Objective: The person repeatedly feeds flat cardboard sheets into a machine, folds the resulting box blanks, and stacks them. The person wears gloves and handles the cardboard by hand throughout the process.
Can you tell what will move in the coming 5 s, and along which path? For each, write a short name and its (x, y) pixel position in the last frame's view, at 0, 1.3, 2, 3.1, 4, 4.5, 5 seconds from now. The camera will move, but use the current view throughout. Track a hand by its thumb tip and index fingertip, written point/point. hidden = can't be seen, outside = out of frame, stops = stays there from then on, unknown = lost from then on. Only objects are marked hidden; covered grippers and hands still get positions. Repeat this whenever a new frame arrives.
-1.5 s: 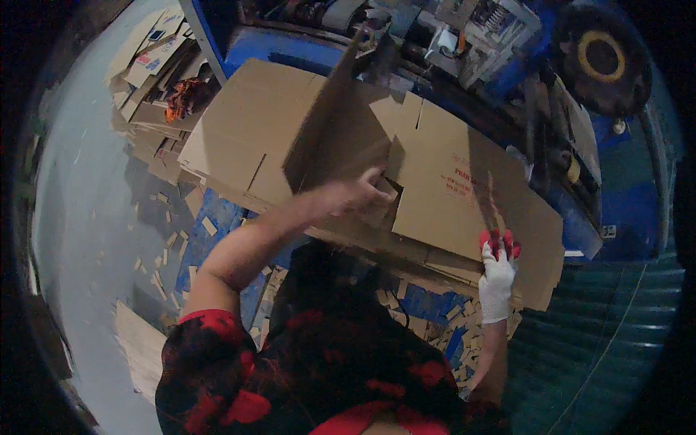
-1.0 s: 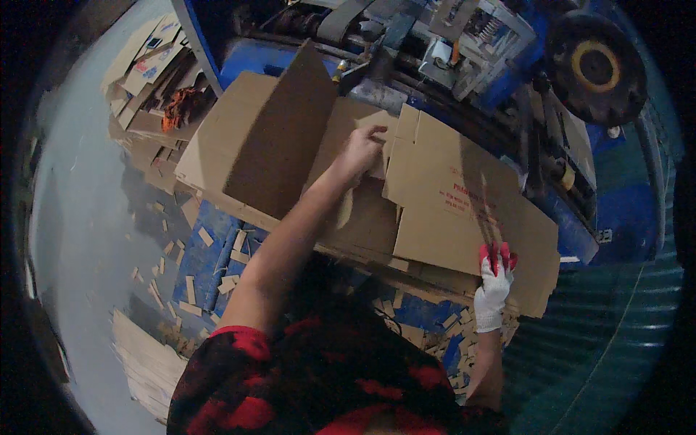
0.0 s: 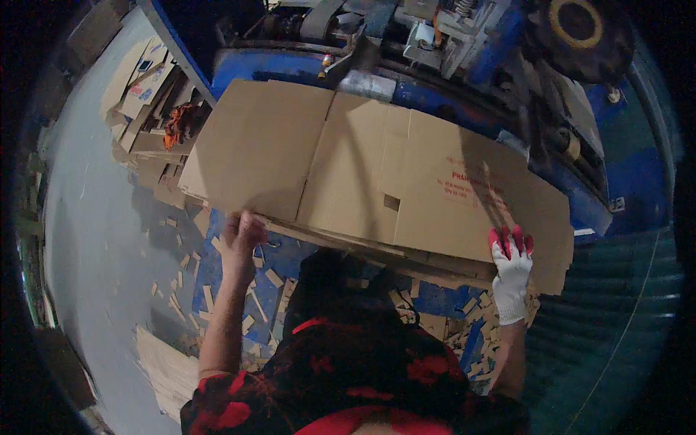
brown cardboard box blank with red print: (364, 174) (435, 132) (400, 14) hidden hidden hidden hidden
brown cardboard box blank with red print: hidden (377, 213) (377, 213) (392, 196) (393, 195) (402, 141) (442, 96)
left hand: (249, 212)/(256, 215) (358, 134)/(376, 105) (408, 72)/(416, 54) (230, 190)/(203, 176) (299, 202)/(323, 164) (339, 144)/(351, 109) (376, 63)/(382, 44)
right hand: (499, 258)/(496, 243) (497, 212)/(489, 189) (516, 129)/(517, 114) (546, 306)/(562, 313) (451, 296)/(452, 270) (474, 217)/(467, 198) (493, 114)/(489, 102)

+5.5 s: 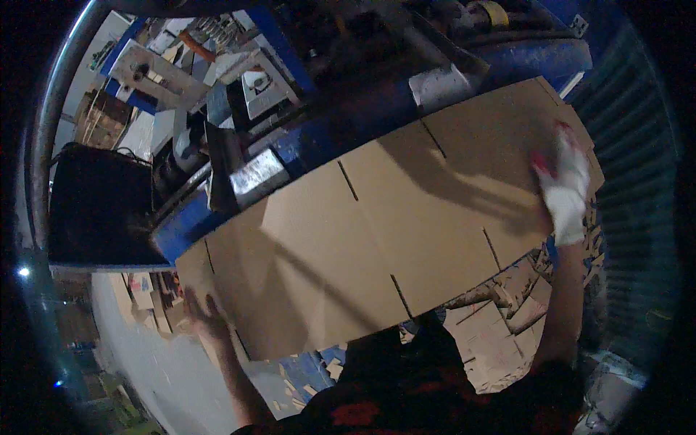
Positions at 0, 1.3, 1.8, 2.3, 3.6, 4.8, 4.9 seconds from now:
brown cardboard box blank with red print: (375, 234) (397, 232) (407, 229) (387, 200) (414, 214) (419, 207) (374, 200)
small cardboard scrap: hidden hidden hidden hidden hidden (568, 119) (616, 147)
left hand: (209, 296)/(192, 287) (210, 340)/(198, 339) (210, 336)/(209, 323) (204, 338)/(201, 327) (226, 338)/(212, 323) (221, 337)/(207, 325) (217, 345)/(204, 334)
right hand: (539, 155)/(559, 126) (557, 217)/(576, 202) (587, 203)/(592, 200) (611, 198)/(620, 203) (572, 106)/(578, 110) (573, 131)/(571, 131) (603, 151)/(603, 151)

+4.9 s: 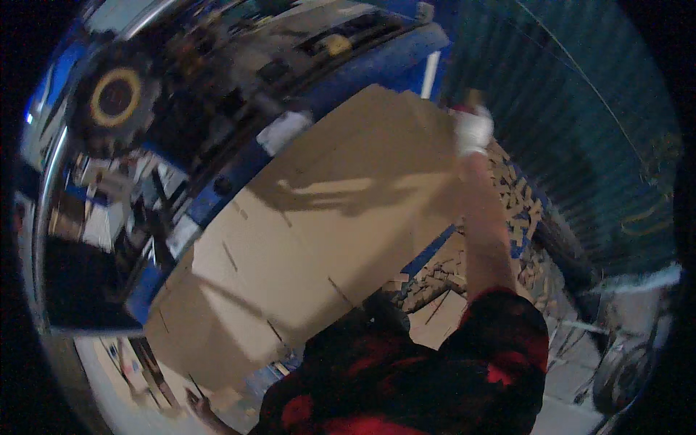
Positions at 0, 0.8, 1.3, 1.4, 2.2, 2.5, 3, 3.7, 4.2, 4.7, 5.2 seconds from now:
brown cardboard box blank with red print: (299, 239) (277, 277) (218, 249) (212, 245) (165, 181) (124, 184) hidden hidden hidden hidden hidden
brown cardboard box blank with red print: hidden hidden (317, 268) (317, 268) (317, 268) (317, 268) (315, 266) (290, 269) (254, 222) (209, 197) (127, 182)
left hand: (202, 394)/(189, 388) (214, 391)/(197, 384) (218, 313)/(206, 293) (219, 309)/(207, 288) (176, 199)/(163, 185) (188, 258)/(175, 244) (217, 379)/(200, 383) (245, 389)/(207, 361) (221, 301)/(212, 283) (194, 245)/(180, 226) (188, 300)/(175, 287)
right hand: (460, 110)/(461, 111) (418, 254)/(422, 220) (343, 205)/(313, 206) (344, 195)/(314, 197) (268, 110)/(251, 103) (293, 114)/(280, 98) (433, 186)/(447, 159) (373, 290)/(345, 269) (342, 199)/(317, 199) (306, 157)/(280, 155) (286, 141)/(271, 122)

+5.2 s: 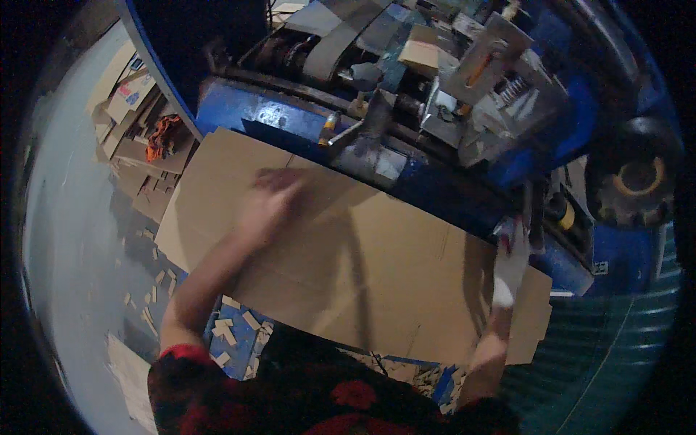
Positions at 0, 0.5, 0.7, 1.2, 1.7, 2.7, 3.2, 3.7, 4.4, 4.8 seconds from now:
brown cardboard box blank with red print: (353, 261) (359, 264) (365, 256) (382, 266) (384, 278) (437, 145) hidden hidden hidden hidden
brown cardboard box blank with red print: hidden hidden hidden hidden hidden (380, 279) (380, 279) (398, 297) (398, 297) (431, 218)
left hand: (290, 199)/(299, 171) (211, 272)/(184, 249) (202, 266)/(178, 250) (184, 255)/(182, 230) (186, 270)/(184, 247) (377, 151)/(393, 129) (242, 214)/(235, 196) (207, 258)/(189, 235) (297, 309)/(317, 290) (333, 219)/(351, 196)
right hand: (506, 242)/(521, 223) (511, 360)/(514, 362) (510, 363)/(513, 359) (496, 360)/(512, 375) (499, 383)/(516, 389) (498, 229)/(493, 207) (511, 296)/(536, 286) (490, 403)/(493, 406) (439, 373)/(437, 358) (467, 297)/(464, 280)

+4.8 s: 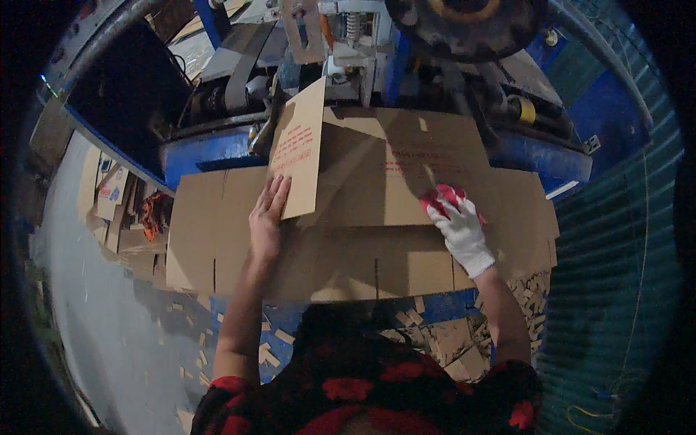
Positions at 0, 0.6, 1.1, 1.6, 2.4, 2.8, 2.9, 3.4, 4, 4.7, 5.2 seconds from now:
brown cardboard box blank with red print: (364, 256) (364, 256) (393, 225) (407, 214) (414, 222) (414, 217) (412, 217) (415, 216) (424, 221) (379, 231) (376, 236)
left hand: (282, 203)/(286, 177) (296, 154)/(303, 131) (229, 252)/(214, 233) (227, 243)/(213, 223) (214, 245)/(203, 228) (215, 241)/(202, 226) (218, 242)/(205, 226) (218, 246)/(204, 231) (196, 247)/(178, 233) (175, 259)/(163, 260) (141, 256)/(139, 254)
right hand: (444, 222)/(430, 207) (430, 129)/(428, 109) (534, 199)/(554, 191) (539, 194)/(542, 196) (549, 251)/(549, 247) (546, 244)/(543, 243) (548, 249)/(544, 250) (546, 195)/(558, 193) (572, 241)/(578, 246) (537, 260)/(551, 253) (549, 264)/(553, 260)

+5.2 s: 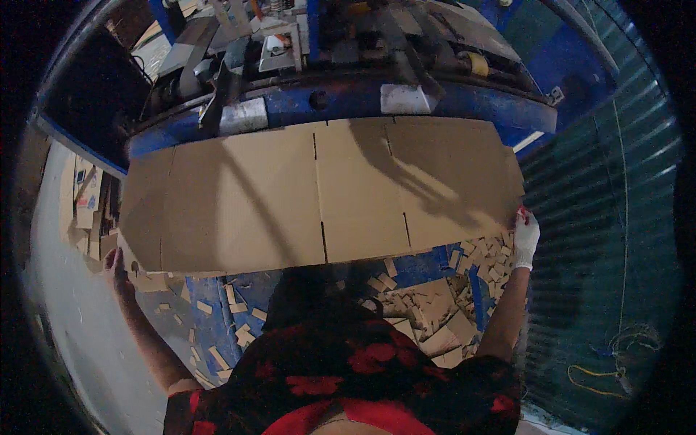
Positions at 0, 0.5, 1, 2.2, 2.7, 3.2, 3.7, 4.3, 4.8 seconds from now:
brown cardboard box blank with red print: (323, 194) (328, 201) (308, 208) (298, 60) hidden hidden hidden hidden hidden
brown cardboard box blank with red print: hidden hidden hidden (300, 193) (281, 193) (324, 216) (313, 207) (305, 103) (237, 32)
left hand: (116, 249)/(115, 248) (146, 274)/(143, 266) (201, 275)/(190, 251) (253, 93)/(251, 67) (174, 238)/(154, 231) (155, 272)/(135, 266) (211, 259)/(201, 234) (247, 147)/(249, 122) (246, 133)/(244, 109)
right hand: (519, 214)/(523, 211) (501, 238)/(500, 226) (418, 261)/(425, 234) (401, 88)/(386, 71) (446, 184)/(453, 159) (510, 267)/(514, 263) (385, 285)/(378, 253) (404, 146)/(384, 129) (408, 95)/(400, 73)

